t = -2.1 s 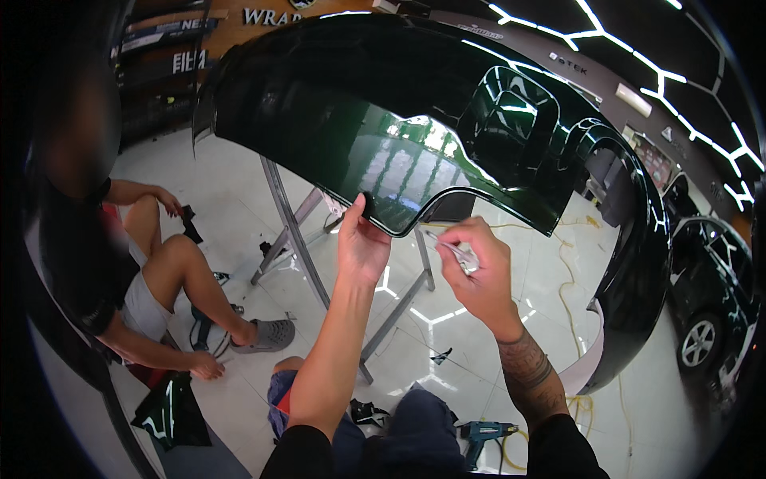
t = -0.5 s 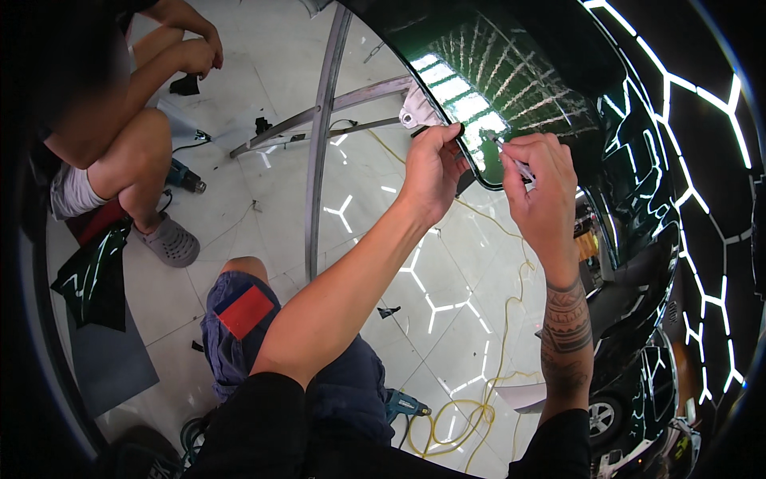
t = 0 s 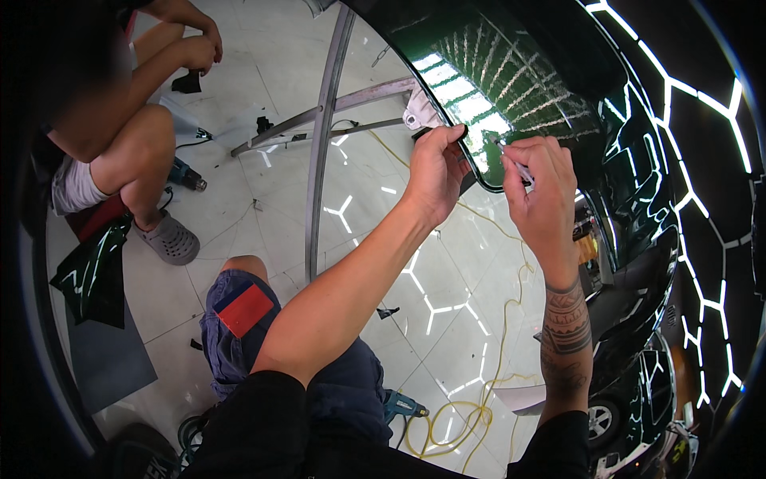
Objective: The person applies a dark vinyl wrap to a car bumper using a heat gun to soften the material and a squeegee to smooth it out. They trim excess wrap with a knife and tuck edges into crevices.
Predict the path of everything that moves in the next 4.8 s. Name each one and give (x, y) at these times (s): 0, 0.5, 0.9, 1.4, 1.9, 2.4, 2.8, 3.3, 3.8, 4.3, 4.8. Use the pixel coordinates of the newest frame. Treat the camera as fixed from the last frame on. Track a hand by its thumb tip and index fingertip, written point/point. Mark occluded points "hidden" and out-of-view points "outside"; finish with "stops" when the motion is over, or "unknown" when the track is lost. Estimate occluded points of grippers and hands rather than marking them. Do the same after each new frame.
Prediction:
small clear syringe: (521, 169) (519, 167) (517, 171) (573, 183) (587, 178) (580, 185) (541, 171) (518, 158) (515, 195) (435, 318) (517, 334)
left hand: (457, 124)/(470, 119) (463, 119)/(474, 116) (479, 123)/(480, 120) (482, 134)/(481, 122) (479, 129)/(487, 123) (512, 154)/(505, 144) (452, 126)/(452, 141) (465, 138)/(455, 145) (414, 165)/(422, 175) (346, 330)/(346, 328) (462, 315)/(461, 311)
right hand: (505, 163)/(512, 155) (504, 162)/(508, 152) (504, 161)/(505, 150) (556, 173)/(560, 163) (567, 171)/(566, 162) (561, 180)/(570, 174) (527, 170)/(535, 161) (507, 156)/(513, 147) (495, 187)/(500, 179) (451, 325)/(445, 321) (513, 333)/(515, 328)

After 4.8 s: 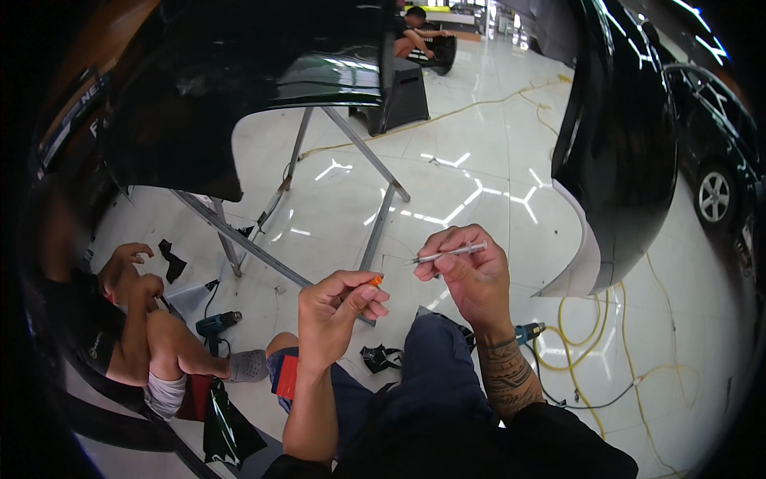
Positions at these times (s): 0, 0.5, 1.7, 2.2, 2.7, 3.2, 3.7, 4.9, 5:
small clear syringe: (451, 253) (449, 272) hidden hidden hidden hidden hidden hidden hidden
teal Makita heat gun: (525, 333) (525, 333) (525, 333) (525, 333) (505, 341) (508, 340) (484, 310) (395, 198) (396, 199)
left hand: (370, 285)/(377, 277) (381, 286)/(386, 278) (116, 431)/(94, 413) unknown
right hand: (442, 258)/(444, 247) (433, 284)/(436, 268) (414, 327)/(412, 316) (499, 373)/(500, 372) (487, 381)/(503, 370) (497, 373)/(515, 362) (480, 332)/(481, 340) (436, 242)/(391, 250) (435, 244)/(392, 251)

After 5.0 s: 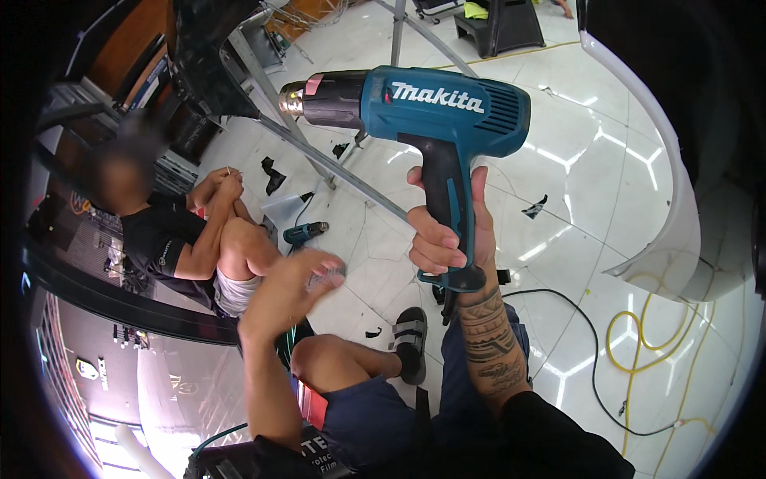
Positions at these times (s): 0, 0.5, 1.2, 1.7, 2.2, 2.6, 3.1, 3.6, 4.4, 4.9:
teal Makita heat gun: (433, 110) (430, 110) (420, 114) (418, 117) (416, 117) (412, 117) (529, 234) (569, 351) (580, 346) (596, 353)
left hand: (335, 276)/(332, 262) (379, 308)/(377, 291) (380, 304)/(377, 289) (379, 304)/(376, 290) (377, 301)/(376, 289) (370, 288)/(369, 280) (232, 135)/(271, 142) (249, 116)/(276, 105) (264, 116)/(242, 131) unknown
right hand: (481, 170)/(409, 170) (474, 167)/(407, 168) (466, 167)/(398, 169) (463, 167)/(397, 171) (461, 167)/(394, 171) (457, 168)/(391, 171) (537, 269)/(547, 254) (565, 375)/(570, 371) (569, 370)/(575, 365) (558, 365)/(577, 361)

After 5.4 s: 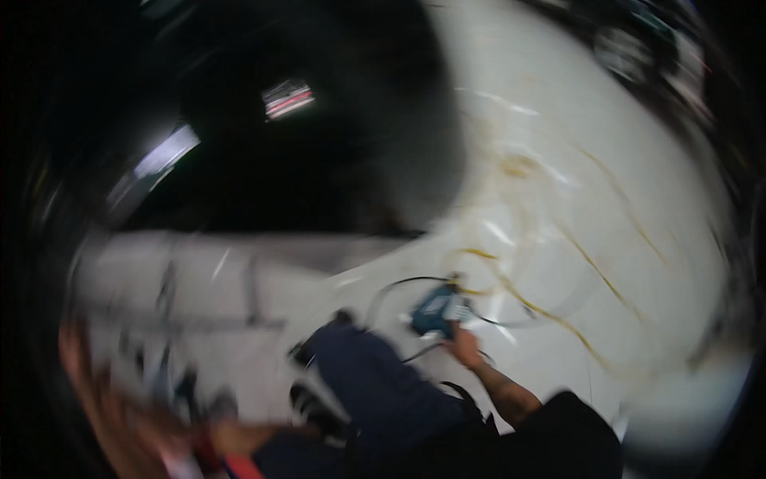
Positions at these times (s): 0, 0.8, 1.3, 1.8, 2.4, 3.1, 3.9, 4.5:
teal Makita heat gun: (436, 310) (377, 271) (324, 305) stops
dark vinyl wrap sheet: hidden hidden hidden hidden hidden (300, 282) (232, 365) (219, 348)
left hand: (81, 323)/(75, 313) outside (258, 454)/(235, 449) (263, 451)/(242, 448) (262, 455)/(243, 452) (269, 456)/(242, 449) (279, 426)/(239, 406) (167, 349)/(191, 292)
right hand: (441, 342)/(450, 324) (409, 287)/(403, 262) (311, 350)/(316, 362) (343, 357)/(343, 358) (371, 355)/(370, 354) (275, 255)/(276, 259) (209, 305)/(199, 313) (210, 283)/(196, 282)

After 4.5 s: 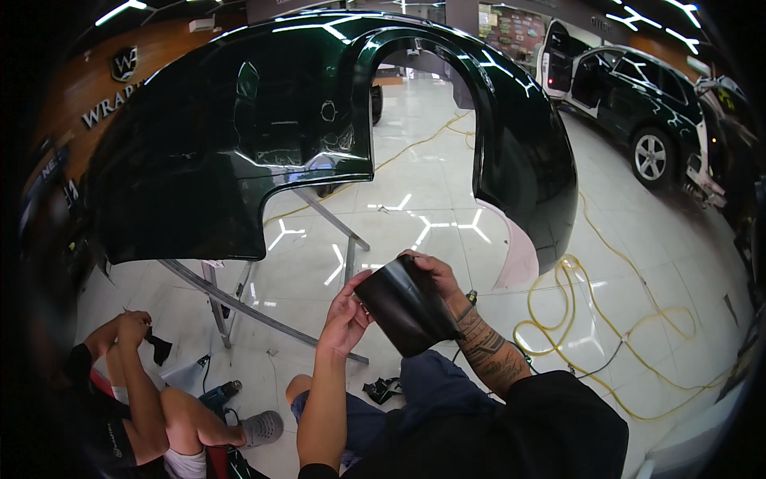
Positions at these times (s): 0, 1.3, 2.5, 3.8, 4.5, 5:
dark vinyl wrap sheet: (407, 305) (330, 330) (339, 295) (341, 290) (350, 282) (349, 280)
slim utility knife: hidden hidden (401, 324) (369, 272) (357, 271) (362, 271)
left hand: (350, 299)/(368, 272) (346, 296)/(340, 275) (313, 271)/(326, 251) (321, 255)/(335, 242) stops
right hand: (418, 257)/(397, 258) outside (423, 341)/(406, 343) (386, 288)/(384, 281) (373, 288)/(371, 274) (376, 285)/(374, 272)

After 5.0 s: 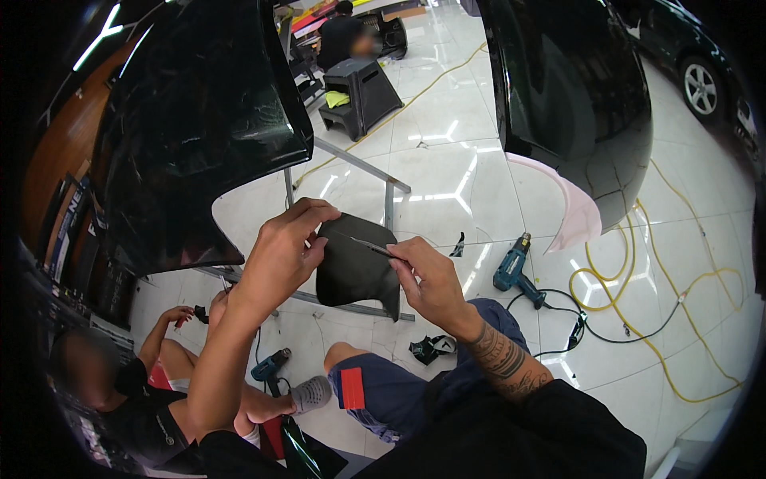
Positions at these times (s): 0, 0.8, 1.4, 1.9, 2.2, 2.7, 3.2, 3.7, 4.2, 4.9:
dark vinyl wrap sheet: (357, 266) (348, 270) (344, 274) (354, 277) (356, 288) (365, 289) (380, 294) (378, 292) (364, 319) (389, 350)
slim utility knife: (376, 248) (359, 248) (349, 245) (357, 253) (360, 258) (367, 262) (385, 265) (386, 252) (432, 203) (438, 241)
small dark vinyl patch: hidden hidden hidden hidden hidden hidden hidden (367, 251) (350, 246) (393, 234)
left hand: (319, 246)/(334, 215) (317, 239)/(339, 210) (317, 243)/(337, 214) (324, 252)/(343, 224) (330, 259)/(348, 231) (335, 265)/(352, 237) (350, 269)/(365, 241) (348, 275)/(362, 241) (342, 291)/(342, 239) (372, 303)/(371, 228)
right hand: (395, 263)/(390, 248) (380, 266)/(378, 253) (363, 263)/(364, 254) (376, 265)/(378, 261) (375, 272)/(384, 271) (377, 271)/(395, 268) (410, 276)/(413, 270) (421, 253)/(410, 247) (439, 217)/(459, 235) (419, 287)/(408, 239)

